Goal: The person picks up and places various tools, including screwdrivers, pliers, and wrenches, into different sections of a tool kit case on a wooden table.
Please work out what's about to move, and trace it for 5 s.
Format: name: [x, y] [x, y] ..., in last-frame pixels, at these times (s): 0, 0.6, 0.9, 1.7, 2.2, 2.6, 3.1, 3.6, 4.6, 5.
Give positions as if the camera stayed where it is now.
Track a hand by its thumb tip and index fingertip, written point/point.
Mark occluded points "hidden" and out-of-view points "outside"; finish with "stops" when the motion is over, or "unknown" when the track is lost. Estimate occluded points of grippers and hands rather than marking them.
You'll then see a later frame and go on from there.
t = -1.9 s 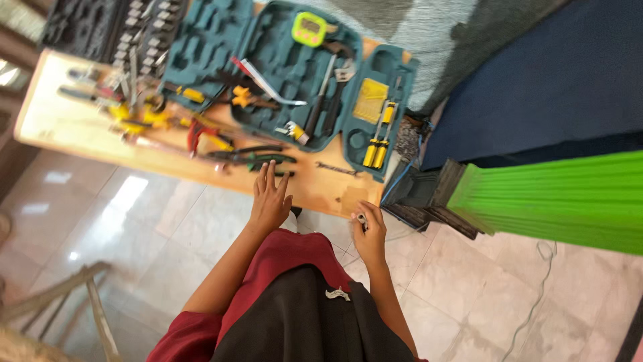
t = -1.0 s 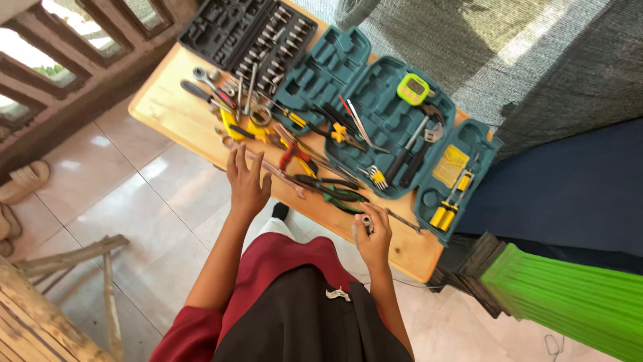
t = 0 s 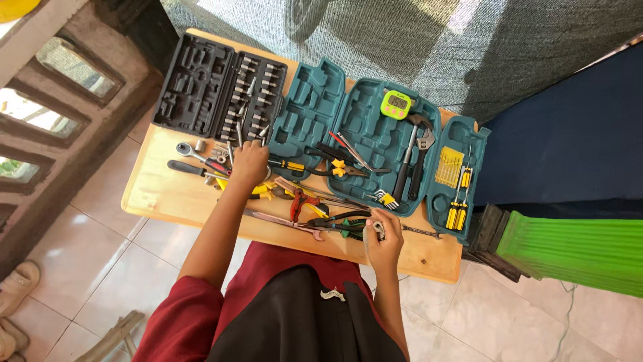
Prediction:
grey cleaning rag: [378, 229] [394, 219] [365, 216] [370, 215] [373, 215] [361, 228] [368, 229] [368, 234] [361, 221] [360, 220]
yellow and black screwdriver: [290, 165] [320, 179] [335, 214] [353, 216] [337, 219] [332, 208] [337, 203] [339, 205] [343, 196] [338, 191]
left hand: [260, 160]/[263, 157] [281, 191]/[288, 187] [326, 213]/[331, 209] [351, 210]/[350, 209] [323, 203]/[327, 204] [328, 194]/[333, 194] [335, 190]/[342, 199] [333, 191]/[343, 196] [356, 209]/[341, 206] [346, 197]/[336, 197]
right hand: [370, 220]/[374, 211] [388, 217]/[410, 204] [360, 215]/[365, 203] [365, 209]/[358, 214] [386, 215]/[376, 207] [351, 233]/[352, 218] [355, 229]/[357, 220] [361, 233]/[360, 221] [354, 224]/[355, 210] [351, 222]/[355, 218]

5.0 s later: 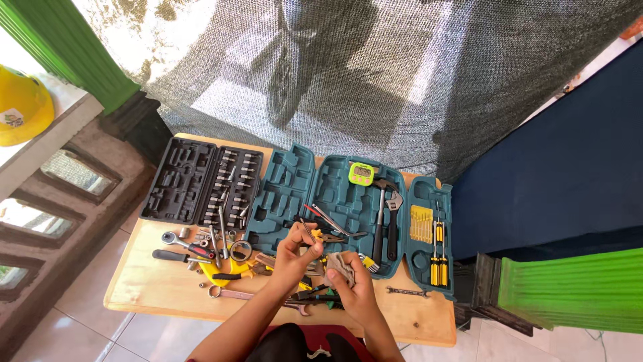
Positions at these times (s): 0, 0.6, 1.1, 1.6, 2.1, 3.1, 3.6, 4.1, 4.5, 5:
grey cleaning rag: [339, 267] [339, 264] [373, 249] [370, 258] [409, 254] [399, 253] [361, 272] [448, 252] [448, 234] hidden
yellow and black screwdriver: [314, 241] [316, 242] [326, 233] [335, 263] [331, 242] [306, 241] [340, 252] [443, 233] [445, 221] [442, 220]
left hand: [322, 247]/[312, 248] [313, 231]/[308, 233] [320, 242]/[323, 243] [336, 268]/[333, 264] [320, 254]/[327, 238] [303, 250]/[309, 234] [330, 262]/[326, 251] [323, 256]/[325, 233] [313, 269]/[319, 249] [311, 267]/[315, 247]
right hand: [330, 271]/[334, 266] [328, 264]/[334, 258] [376, 253]/[381, 238] [360, 262]/[368, 250] [404, 262]/[416, 249] [402, 254]/[403, 247] [339, 267]/[354, 255] [441, 244]/[450, 238] [446, 229]/[448, 219] [444, 230]/[445, 214]

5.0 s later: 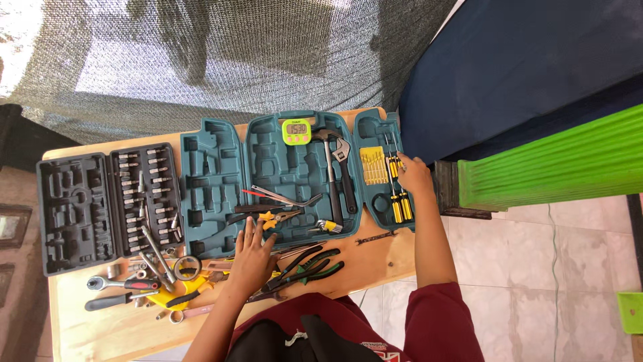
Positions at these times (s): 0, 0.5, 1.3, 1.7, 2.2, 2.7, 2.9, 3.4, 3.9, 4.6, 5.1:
grey cleaning rag: hidden hidden [347, 223] [304, 230] [282, 224] [313, 229] [293, 243] [336, 207] [276, 251] [271, 256] [340, 213]
yellow and black screwdriver: [397, 163] [402, 164] [395, 179] stops
yellow and black long-nose pliers: [268, 219] [268, 219] [268, 219] [268, 219] [269, 222] [262, 245] [268, 251] [254, 261] [262, 275] [252, 258] [265, 266]
left hand: [276, 256]/[274, 234] [275, 258]/[273, 235] [246, 260]/[235, 235] [241, 261]/[227, 234] [243, 262]/[224, 232] [255, 251]/[246, 229] [256, 256]/[248, 237] [261, 273]/[257, 249] [271, 288]/[277, 265] [251, 271]/[242, 242] [253, 278]/[252, 252]
right hand: [401, 169]/[399, 152] [405, 168]/[403, 152] [338, 223]/[338, 210] [293, 228]/[290, 216] [283, 226]/[271, 210] [301, 225]/[302, 214] [283, 234]/[288, 233] [335, 196]/[336, 191] [259, 261]/[262, 248] [260, 247]/[265, 241] [332, 201]/[336, 197]

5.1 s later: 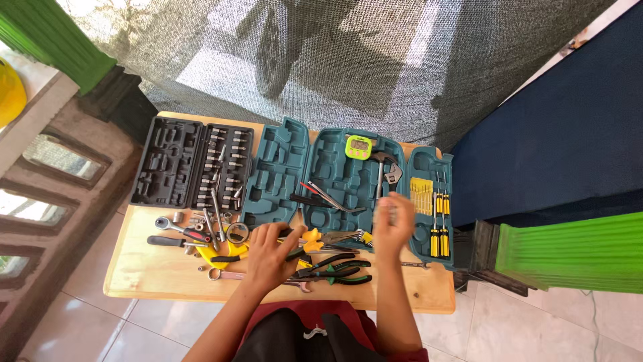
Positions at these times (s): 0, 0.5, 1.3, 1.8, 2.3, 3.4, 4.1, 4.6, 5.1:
grey cleaning rag: [387, 215] [329, 242] [384, 251] [360, 237] [352, 236] [354, 232] [345, 235] [358, 230] [342, 217]
yellow and black long-nose pliers: [311, 240] [309, 243] [313, 243] [320, 254] [308, 235] [287, 220] [291, 187] [328, 146] [321, 151]
left hand: [294, 252]/[303, 226] [290, 249]/[303, 228] [311, 257]/[315, 235] [319, 271]/[320, 253] [304, 242]/[314, 226] [291, 230]/[304, 197] [297, 190]/[294, 184] [334, 157]/[322, 141] [330, 161]/[315, 149]
right hand: [382, 202]/[386, 200] [317, 248]/[325, 231] [372, 244]/[380, 233] [348, 224]/[352, 220] [348, 234]/[346, 220] [347, 229]/[352, 217] [335, 233]/[339, 227] [349, 229]/[353, 224] [334, 216]/[342, 207]

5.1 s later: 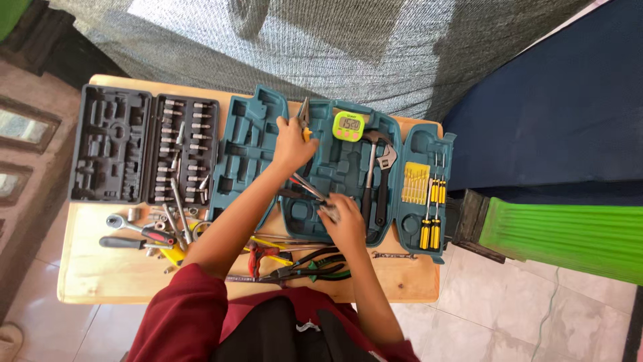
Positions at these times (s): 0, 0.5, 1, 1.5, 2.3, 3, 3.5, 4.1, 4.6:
grey cleaning rag: [330, 211] [339, 200] [351, 189] [357, 213] [355, 213] [316, 214] [316, 232] [368, 248] [375, 248]
yellow and black long-nose pliers: [304, 131] [268, 156] [304, 192] [306, 182] [303, 189] [300, 197] stops
bent silver socket wrench: [312, 189] [322, 195] [345, 173] [351, 197] [347, 197] [327, 210] [307, 232] [326, 228] [327, 267]
thin red-handled tool: [298, 182] [293, 178] [338, 168] [346, 195] [340, 201] [288, 214] [285, 234] stops
flat black tool: [292, 194] [290, 181] [342, 165] [352, 192] [343, 196] [287, 213] [283, 243] stops
left hand: [315, 141]/[298, 127] [279, 161]/[264, 145] [310, 201]/[299, 173] [321, 193]/[307, 164] [328, 184]/[314, 160] [289, 209]/[290, 201] [300, 235]/[301, 231] [287, 243]/[293, 243] [292, 268]/[298, 268]
right hand: [320, 210]/[330, 200] [301, 192]/[302, 179] [342, 185]/[349, 174] [348, 209]/[354, 200] [349, 208]/[353, 198] [315, 214]/[312, 203] [320, 235]/[311, 225] [359, 238]/[373, 228] [371, 239]/[373, 232]

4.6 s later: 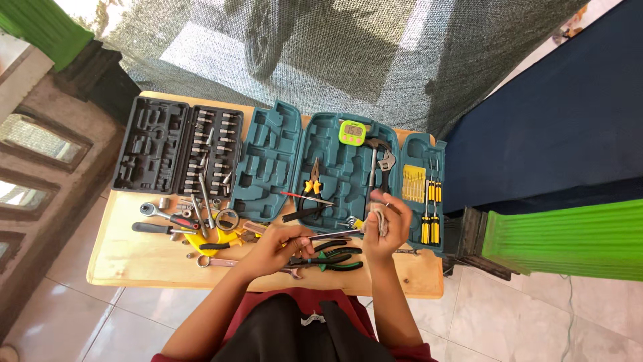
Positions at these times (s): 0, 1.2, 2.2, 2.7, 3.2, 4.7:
grey cleaning rag: [379, 219] [346, 239] [366, 214] [325, 232] [350, 232] [351, 218]
bent silver socket wrench: [338, 233] [335, 241] [269, 197] [243, 147] [275, 149] [286, 135]
left hand: [306, 240]/[311, 242] [331, 247]/[332, 239] [304, 201]/[307, 201] [254, 166]/[260, 165] [275, 166]/[273, 164] [286, 166]/[288, 139]
right hand: [375, 211]/[377, 207] [348, 231]/[353, 222] [365, 209]/[365, 198] [316, 230]/[319, 226] [342, 226]/[346, 223] [347, 217]/[347, 208]

